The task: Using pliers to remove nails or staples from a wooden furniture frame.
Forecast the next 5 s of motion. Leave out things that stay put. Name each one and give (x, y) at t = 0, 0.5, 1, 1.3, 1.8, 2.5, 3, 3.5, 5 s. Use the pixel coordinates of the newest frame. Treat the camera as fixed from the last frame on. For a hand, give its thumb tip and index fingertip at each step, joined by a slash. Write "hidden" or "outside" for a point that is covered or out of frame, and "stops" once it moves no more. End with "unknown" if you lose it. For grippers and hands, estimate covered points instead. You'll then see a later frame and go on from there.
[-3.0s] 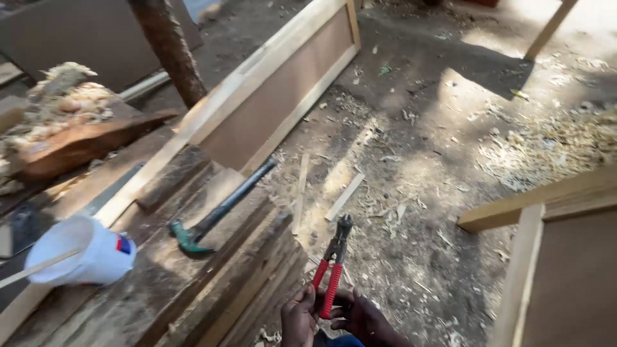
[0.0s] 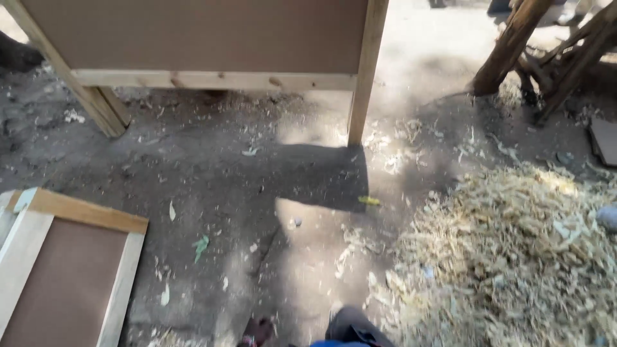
red-handled cutting pliers: hidden (411, 204) (384, 139) (385, 57) outside outside outside outside outside

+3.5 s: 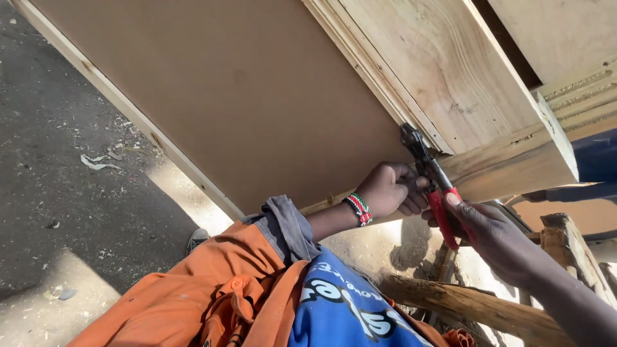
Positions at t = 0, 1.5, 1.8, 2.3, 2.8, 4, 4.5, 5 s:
red-handled cutting pliers: (432, 177) (430, 183) (428, 184) (428, 183) (420, 193) (368, 139) (347, 130) (329, 120)
left hand: (427, 184)/(423, 193) (426, 186)/(427, 205) (413, 200)/(413, 204) (426, 190)/(413, 217) (407, 193)/(411, 200) (359, 135)/(366, 133) (335, 125)/(337, 121) (321, 115)/(322, 107)
right hand: (451, 200)/(425, 215) (421, 213)/(431, 234) (422, 216)/(428, 228) (419, 216)/(438, 231) (417, 235)/(416, 253) (367, 182)/(367, 195) (322, 146)/(317, 151) (310, 127)/(301, 141)

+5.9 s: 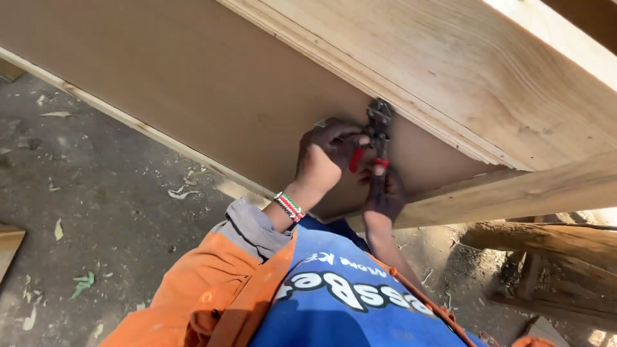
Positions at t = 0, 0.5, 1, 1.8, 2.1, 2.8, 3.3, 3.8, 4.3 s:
red-handled cutting pliers: (377, 145) (407, 155) (406, 155) (422, 154) (417, 154) (408, 156) (410, 154) (383, 165) (352, 167)
left hand: (369, 137)/(362, 131) (391, 145)/(395, 147) (398, 150)/(403, 152) (413, 160)/(411, 165) (412, 158)/(416, 165) (437, 186)/(426, 168) (445, 182)/(422, 168) (412, 192)/(399, 176) (371, 182)/(357, 174)
right hand: (382, 167)/(368, 174) (426, 186)/(421, 197) (431, 194)/(436, 192) (445, 195)/(420, 204) (428, 190)/(433, 219) (428, 198)/(426, 211) (418, 192)/(416, 203) (389, 203)/(394, 226) (355, 210)/(351, 213)

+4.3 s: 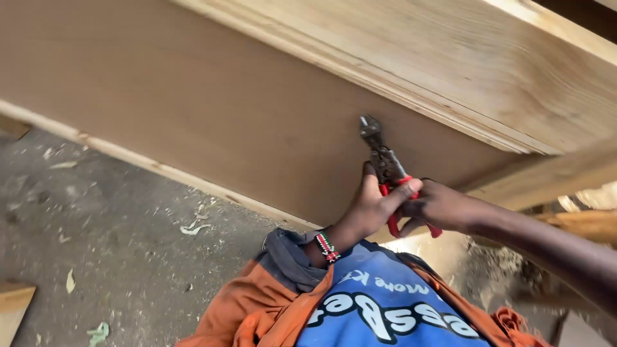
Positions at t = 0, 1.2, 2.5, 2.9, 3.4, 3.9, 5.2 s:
red-handled cutting pliers: (389, 172) (357, 115) (357, 120) (360, 120) (370, 109) (339, 141) (305, 171)
left hand: (416, 181)/(396, 177) (379, 120)/(369, 121) (373, 111)/(377, 157) (380, 118)/(377, 157) (379, 125)/(369, 129) (354, 142)/(352, 150) (327, 175)/(318, 174)
right hand: (398, 212)/(391, 216) (371, 151)/(387, 169) (368, 149)/(379, 179) (380, 163)/(386, 184) (400, 155)/(408, 168) (345, 177)/(358, 198) (320, 209)/(324, 220)

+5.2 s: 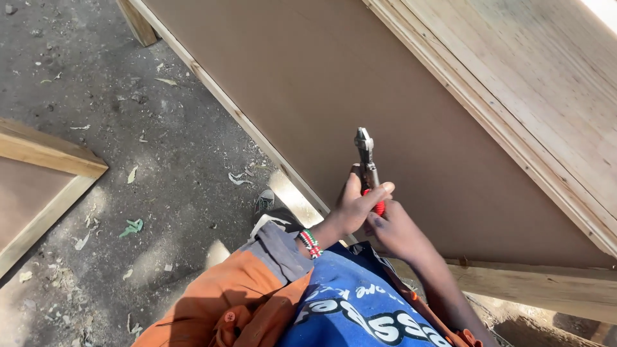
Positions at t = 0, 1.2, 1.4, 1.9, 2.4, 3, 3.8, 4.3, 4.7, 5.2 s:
red-handled cutting pliers: (370, 173) (371, 48) (367, 50) (370, 51) (371, 44) (373, 43) (372, 38) (381, 48) (384, 57) (394, 65)
left hand: (391, 186)/(380, 181) (387, 51)/(371, 97) (374, 37)/(353, 93) (378, 42)/(370, 62) (378, 31)/(375, 71) (378, 26)/(383, 77) (375, 16)/(365, 72) (375, 26)/(360, 82) (378, 35)/(365, 83) (390, 53)/(388, 90)
right hand: (368, 213)/(366, 224) (377, 99)/(385, 121) (378, 98)/(383, 128) (375, 93)/(380, 124) (382, 92)/(380, 119) (385, 86)/(386, 112) (387, 86)/(384, 114) (402, 96)/(389, 129) (404, 110)/(403, 126) (409, 127)/(423, 131)

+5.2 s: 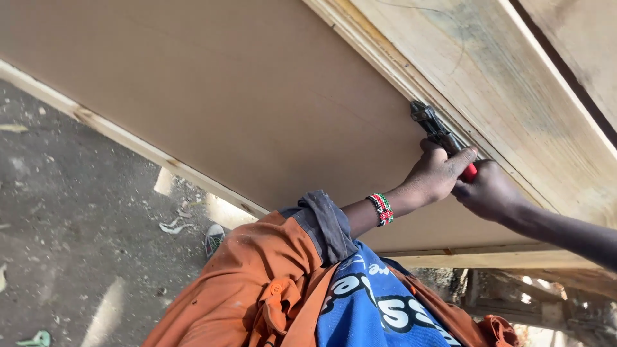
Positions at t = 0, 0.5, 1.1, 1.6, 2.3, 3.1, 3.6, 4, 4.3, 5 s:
red-handled cutting pliers: (443, 140) (400, 157) (356, 79) (353, 75) (362, 77) (364, 75) (352, 92) (347, 89) (310, 49) (299, 28)
left hand: (474, 150)/(460, 171) (429, 161)/(402, 163) (384, 80)/(363, 83) (376, 73)/(360, 82) (379, 59)/(364, 85) (385, 76)/(361, 91) (372, 85)/(347, 91) (365, 81)/(348, 83) (327, 31)/(317, 45) (311, 10)/(303, 26)
right hand: (453, 184)/(474, 190) (398, 193)/(398, 214) (370, 135)/(368, 151) (362, 124)/(366, 145) (373, 104)/(371, 135) (371, 125)/(377, 133) (351, 130)/(359, 151) (348, 143)/(354, 153) (324, 107)/(326, 114) (318, 91)/(309, 90)

